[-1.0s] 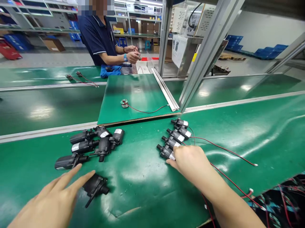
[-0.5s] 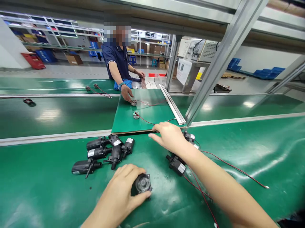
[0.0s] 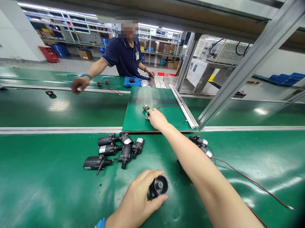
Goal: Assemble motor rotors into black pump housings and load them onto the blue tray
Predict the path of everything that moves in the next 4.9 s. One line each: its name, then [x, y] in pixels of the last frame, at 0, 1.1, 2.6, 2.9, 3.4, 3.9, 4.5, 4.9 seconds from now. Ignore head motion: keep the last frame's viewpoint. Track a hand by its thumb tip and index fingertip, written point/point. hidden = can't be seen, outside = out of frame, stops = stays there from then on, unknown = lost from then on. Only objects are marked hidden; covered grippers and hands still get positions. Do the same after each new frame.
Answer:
black pump housing: [159, 186] [179, 216] [173, 199] [166, 193] [167, 209] [186, 179] [183, 179] [181, 173]
black pump housing: [206, 152] [206, 152] [206, 152] [206, 152] [206, 152] [206, 151] [204, 150] [199, 144]
black pump housing: [200, 141] [200, 141] [200, 141] [200, 141] [200, 141] [200, 142] [208, 145] [205, 142]
motor rotor with red wires: [148, 115] [178, 196] [169, 193] [166, 190] hidden hidden hidden hidden
left hand: [163, 195]/[163, 175] [180, 224]/[180, 193] [170, 208]/[177, 204] [164, 206]/[174, 201] [173, 206]/[173, 184] [170, 192]/[183, 182] [173, 181]/[187, 178] [171, 176]/[186, 174]
right hand: [150, 117]/[148, 112] [188, 220]/[174, 187] [178, 217]/[175, 197] [173, 212]/[171, 192] [173, 220]/[171, 200] [204, 148]/[202, 145] [210, 150]/[208, 139] [203, 147]/[205, 137]

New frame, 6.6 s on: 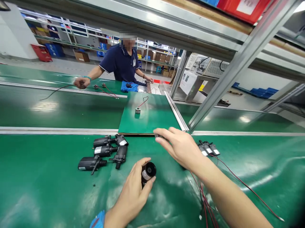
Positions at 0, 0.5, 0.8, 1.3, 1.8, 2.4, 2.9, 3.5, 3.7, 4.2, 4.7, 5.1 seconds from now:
black pump housing: [148, 172] [151, 186] [152, 188] [153, 192] [156, 191] [156, 186] [159, 198] [178, 162] [176, 161] [177, 162] stops
black pump housing: [121, 155] [121, 155] [121, 155] [121, 155] [121, 155] [121, 155] [121, 155] [132, 165] [134, 168] [139, 171] [142, 170] [156, 186]
motor rotor with red wires: [157, 135] [172, 186] [170, 185] [168, 184] [163, 183] [165, 181] hidden hidden hidden hidden hidden hidden
motor rotor with red wires: [138, 111] [138, 111] [138, 111] [138, 111] [138, 111] [138, 111] [138, 111] [138, 111] [138, 111] [137, 110] [143, 120] [166, 185]
left hand: [151, 177]/[150, 162] [165, 191]/[165, 176] unknown
right hand: [157, 139]/[154, 133] [160, 203]/[156, 180] unknown

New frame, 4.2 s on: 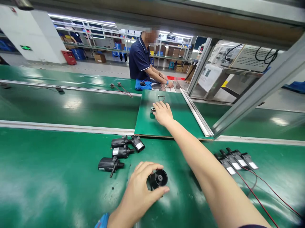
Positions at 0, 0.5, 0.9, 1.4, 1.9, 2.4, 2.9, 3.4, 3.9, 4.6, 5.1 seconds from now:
black pump housing: [158, 179] [161, 179] [181, 203] [180, 209] [174, 206] [173, 197] [172, 191] [198, 186] [196, 184] [194, 181] [194, 181]
black pump housing: [138, 144] [138, 144] [138, 144] [138, 144] [138, 144] [138, 144] [137, 142] [158, 169] [167, 185] [178, 195] [183, 208]
motor rotor with red wires: [153, 110] [160, 121] [196, 208] [194, 211] [183, 205] hidden hidden hidden hidden hidden hidden
motor rotor with red wires: hidden hidden hidden hidden hidden [165, 108] [165, 108] [165, 108] [164, 107] outside [199, 211]
left hand: [165, 189]/[163, 171] [166, 187]/[165, 168] [184, 212]/[184, 181] [190, 220]/[188, 187] [183, 216]/[191, 211] [181, 198]/[181, 182] [145, 159]/[146, 144] [163, 176]/[161, 171] [171, 196]/[166, 178] [181, 205]/[177, 173] [190, 220]/[188, 182]
right hand: [155, 112]/[154, 105] [161, 126]/[164, 120] [201, 227]/[200, 197] outside/[199, 203] [192, 227]/[190, 203] [216, 214]/[221, 211] [180, 199]/[179, 192] [193, 171]/[205, 169] [161, 106]/[167, 107] outside/[304, 105] outside/[188, 194]

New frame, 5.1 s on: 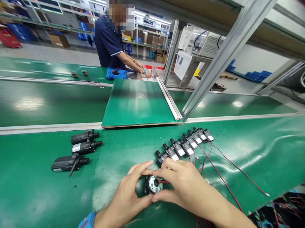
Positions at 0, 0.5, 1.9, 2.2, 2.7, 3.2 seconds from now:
black pump housing: [171, 153] [171, 153] [171, 153] [171, 153] [172, 156] [166, 165]
black pump housing: [162, 159] [162, 159] [162, 159] [162, 159] [162, 159] [157, 166]
black pump housing: [149, 186] [145, 186] [149, 187] [151, 182] [155, 170] [149, 168]
left hand: [154, 193]/[151, 162] [156, 194]/[149, 174] [154, 190]/[153, 179] [151, 189]/[155, 177] [149, 167]/[156, 165] [144, 170]/[146, 165]
right hand: [154, 201]/[149, 172] [147, 208]/[153, 174] [154, 185]/[157, 182] [178, 191]/[179, 191] [180, 161]/[172, 150] [154, 192]/[149, 157]

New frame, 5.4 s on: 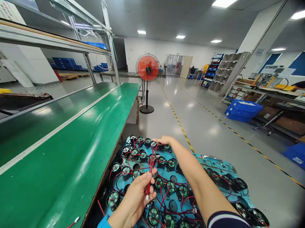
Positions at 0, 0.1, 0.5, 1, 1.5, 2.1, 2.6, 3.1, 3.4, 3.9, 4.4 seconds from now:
black pump housing: hidden hidden [170, 149] [170, 150] [164, 147] stops
black pump housing: hidden hidden [163, 147] [162, 147] [161, 148] [156, 145] stops
left hand: [153, 174]/[155, 169] [154, 174]/[156, 169] [158, 172]/[159, 167] [163, 171]/[163, 165] [164, 170]/[165, 165] [165, 170]/[167, 168] [168, 170]/[169, 169] [181, 201]/[182, 203] [175, 202]/[175, 203] unknown

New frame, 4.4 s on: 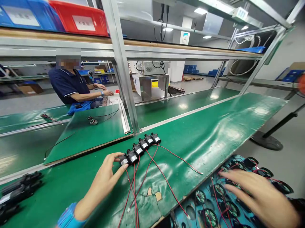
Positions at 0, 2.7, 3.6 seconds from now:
black pump housing: [123, 161] outside outside
black pump housing: [132, 156] outside outside
black pump housing: [138, 149] outside outside
right hand: [221, 188]/[216, 173] outside outside

